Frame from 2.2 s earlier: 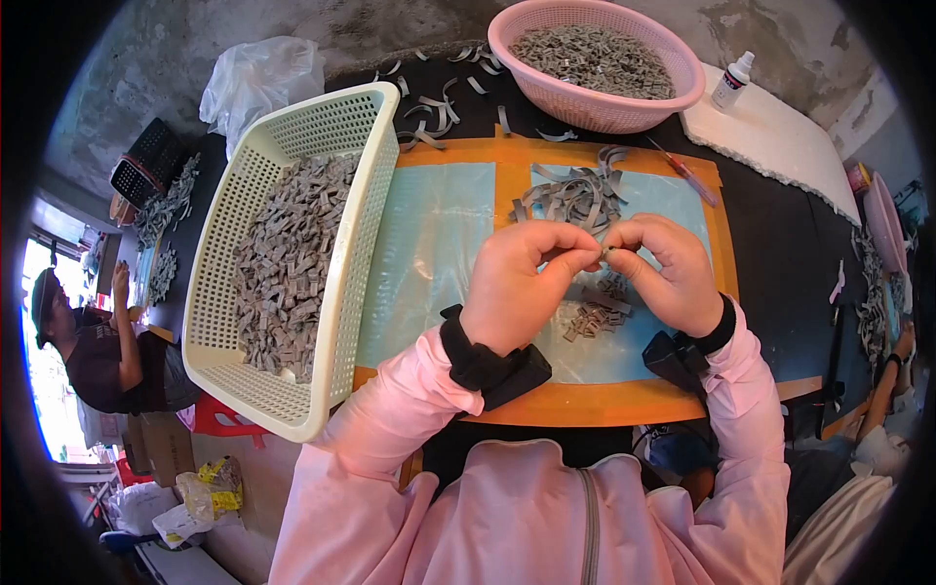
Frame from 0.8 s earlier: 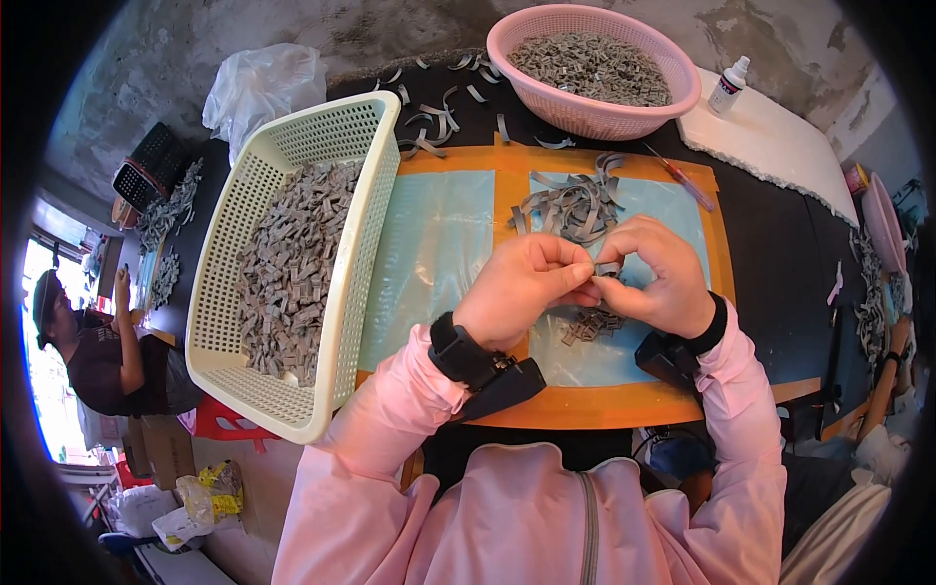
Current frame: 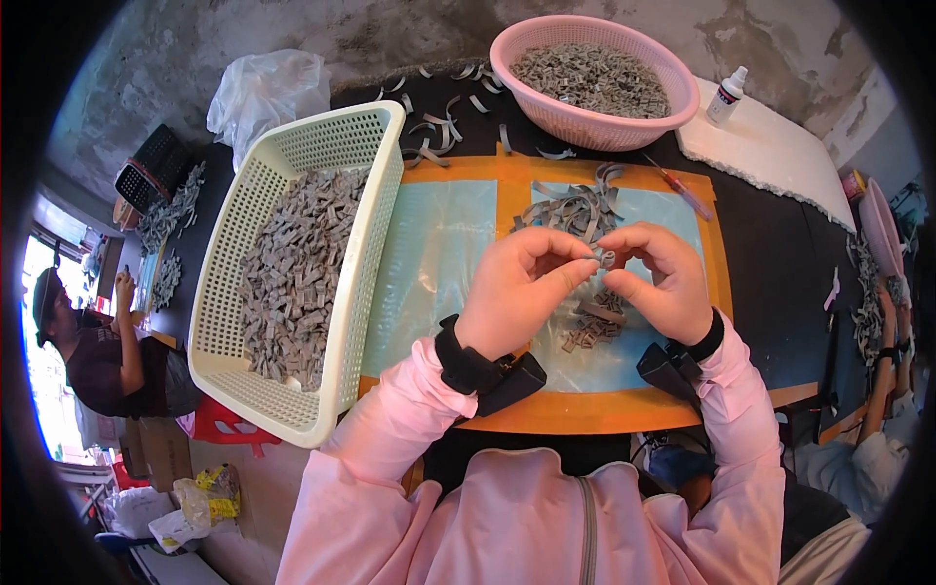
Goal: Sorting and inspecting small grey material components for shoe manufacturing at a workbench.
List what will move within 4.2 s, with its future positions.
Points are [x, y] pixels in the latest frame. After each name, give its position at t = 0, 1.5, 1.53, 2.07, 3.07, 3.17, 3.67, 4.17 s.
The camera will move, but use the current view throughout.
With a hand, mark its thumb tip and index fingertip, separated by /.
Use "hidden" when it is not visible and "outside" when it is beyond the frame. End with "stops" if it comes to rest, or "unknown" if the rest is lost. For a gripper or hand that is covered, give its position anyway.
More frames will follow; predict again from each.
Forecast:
left hand: [588, 272]/[588, 260] [581, 257]/[582, 251] [580, 256]/[581, 250] [550, 230]/[562, 219] [579, 296]/[578, 277] [587, 316]/[586, 291] [575, 297]/[570, 286] [583, 266]/[578, 268]
right hand: [608, 278]/[611, 253] [606, 266]/[610, 250] [605, 265]/[609, 249] [524, 276]/[522, 260] [597, 259]/[594, 241] [594, 259]/[592, 241] [602, 259]/[605, 254] [597, 262]/[591, 252]

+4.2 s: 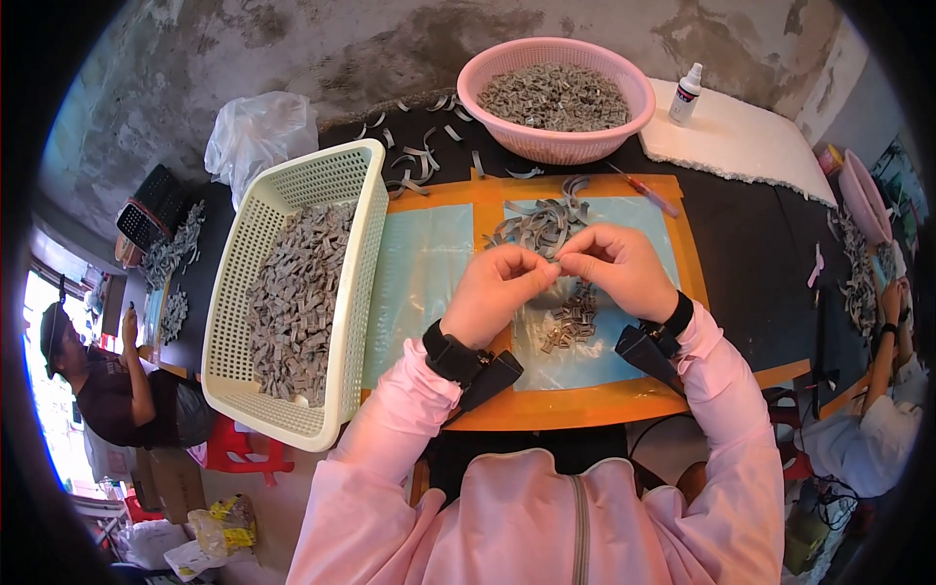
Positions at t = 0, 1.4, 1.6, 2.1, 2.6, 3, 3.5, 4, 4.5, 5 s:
grey strap strip: [557, 263] [577, 229] [576, 230] [566, 247] [564, 246] [564, 245] [581, 222] [629, 223] [673, 252] [671, 261]
left hand: [553, 273]/[550, 276] [553, 315]/[554, 298] [555, 314]/[554, 303] [548, 254]/[549, 251] [551, 249]/[556, 248] [553, 243]/[559, 254] [543, 235]/[553, 245] [502, 235]/[517, 240] [469, 268]/[484, 269] [469, 287]/[478, 291]
right hand: [565, 268]/[560, 260] [585, 231]/[585, 234] [584, 231]/[585, 235] [575, 249]/[571, 247] [571, 253]/[567, 248] [570, 258]/[569, 248] [585, 236]/[584, 228] [632, 237]/[631, 229] [676, 267]/[670, 259] [673, 276]/[666, 267]

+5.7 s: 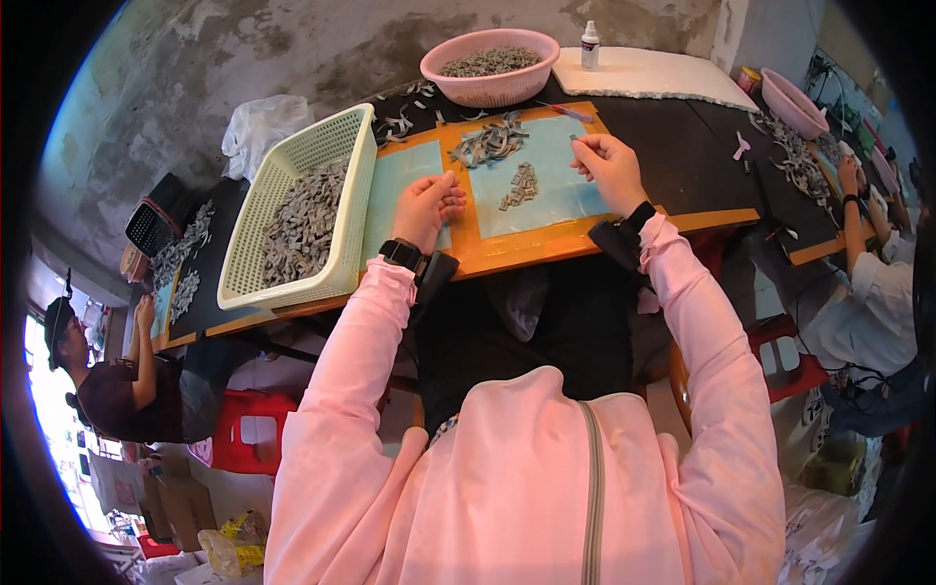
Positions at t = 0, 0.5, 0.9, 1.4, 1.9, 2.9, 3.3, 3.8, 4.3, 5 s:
grey strap strip: [572, 139] [568, 164] [566, 164] [571, 160] [572, 158] [566, 157] [566, 160] [569, 164] [503, 138] [509, 156]
left hand: [448, 175]/[453, 183] [447, 177]/[452, 185] [445, 177]/[453, 184] [445, 171]/[452, 180] [443, 170]/[450, 177] [430, 171]/[441, 178] [435, 173]/[443, 181] [447, 178]/[454, 185] [498, 151]/[490, 143] [505, 164]/[501, 154]
right hand: [577, 146]/[575, 149] [570, 167]/[573, 174] [568, 168]/[570, 172] [573, 166]/[575, 170] [572, 160]/[575, 167] [566, 159]/[568, 166] [568, 162]/[571, 170] [574, 167]/[574, 173] [510, 132]/[512, 142] [514, 156]/[517, 165]

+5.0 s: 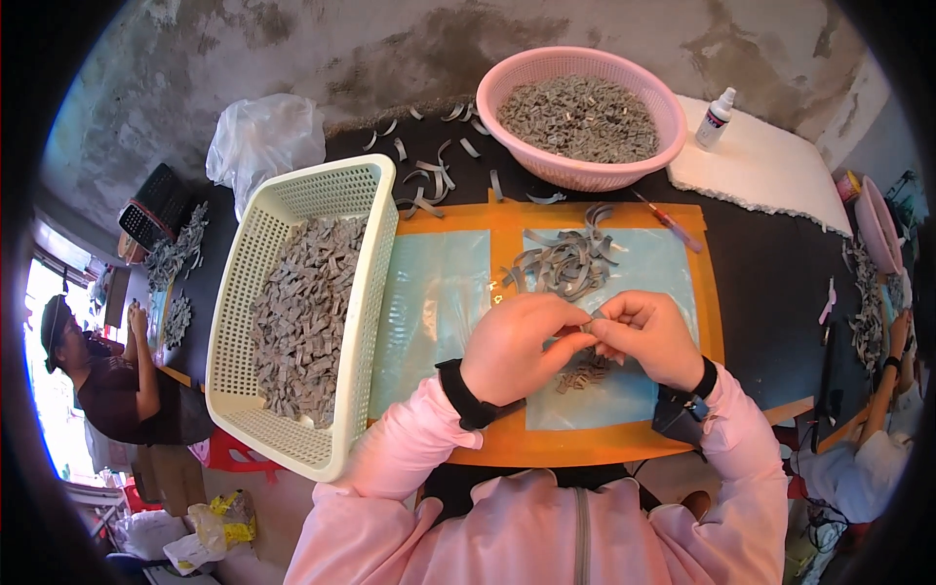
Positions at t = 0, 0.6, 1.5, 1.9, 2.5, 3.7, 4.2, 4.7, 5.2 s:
grey strap strip: [589, 322] [587, 323] [590, 352] [593, 359] [593, 367] [582, 352] [603, 356] [595, 355] [592, 358]
small metal buckle: [585, 326] [579, 326] [587, 352] [590, 359] [593, 367] [590, 351] [598, 353] stops
left hand: [581, 339]/[579, 322] [572, 341]/[574, 321] [576, 362]/[581, 340] [582, 372]/[586, 348] [582, 380]/[587, 359] [580, 365]/[580, 345] [585, 369]/[584, 344] [583, 367]/[587, 343] [579, 377]/[584, 351]
right hand: [597, 325]/[595, 329] [601, 323]/[588, 334] [604, 351]/[592, 365] [604, 361]/[597, 371] [606, 375]/[601, 379] [600, 358]/[601, 355] [621, 360]/[610, 347] [618, 354]/[616, 352] [605, 364]/[602, 361]

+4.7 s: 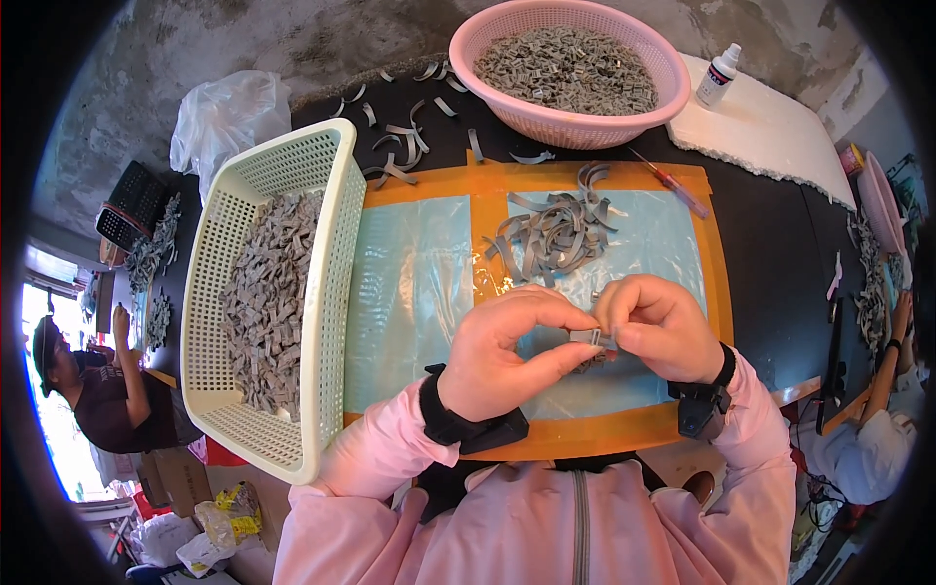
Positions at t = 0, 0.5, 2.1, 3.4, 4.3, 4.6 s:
grey strap strip: [595, 338] [591, 340] [588, 335] [599, 356] [604, 355] [596, 355]
small metal buckle: [597, 336] [594, 341] [590, 335] [593, 349] [601, 362] [596, 355]
left hand: [581, 351]/[585, 324] [577, 362]/[583, 333] [580, 350]/[581, 333] [581, 348]/[587, 339] [584, 384]/[591, 361] [580, 368]/[582, 344]
right hand: [622, 337]/[620, 334] [607, 347]/[603, 344] [603, 332]/[602, 322] [605, 338]/[596, 330] [616, 348]/[607, 353] [611, 360]/[610, 356]

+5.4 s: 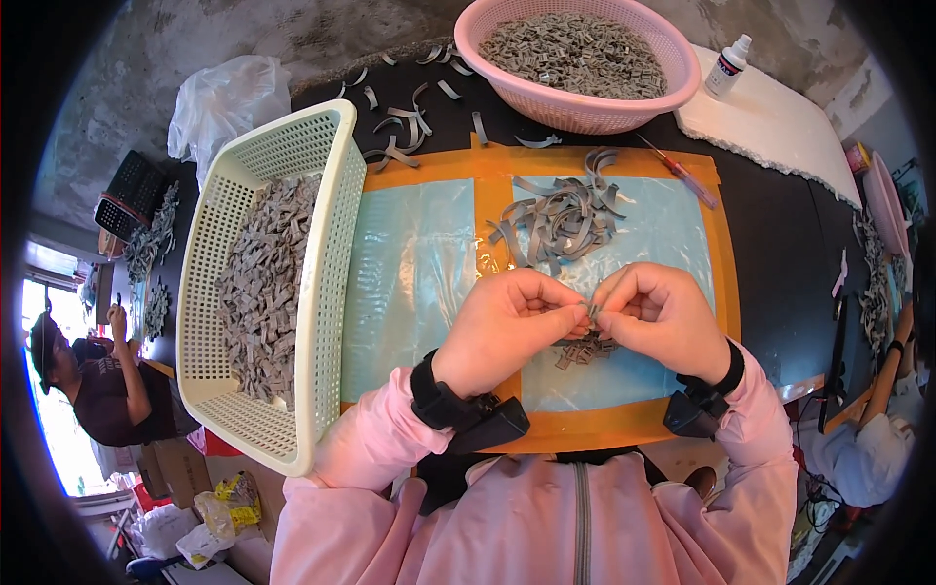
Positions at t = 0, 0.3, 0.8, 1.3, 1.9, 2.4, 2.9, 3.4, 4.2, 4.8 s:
grey strap strip: [592, 313] [594, 315] [595, 321] [597, 314] [604, 311] [599, 312] [609, 313] [610, 305] [597, 290] [258, 308]
left hand: [580, 313]/[581, 307] [577, 316]/[584, 312] [576, 317]/[589, 322] [585, 319]/[592, 320] [581, 324]/[588, 309] [578, 317]/[582, 308] [584, 317]/[593, 316] [583, 310]/[591, 312] [577, 286]/[579, 287] [533, 254]/[546, 240]
right hand: [606, 322]/[609, 317] [610, 322]/[614, 315] [610, 329]/[613, 325] [611, 316]/[607, 293] [617, 314]/[611, 298] [597, 326]/[597, 299] [605, 322]/[609, 303] [614, 324]/[617, 296] [603, 304]/[604, 281] [328, 353]/[293, 293]

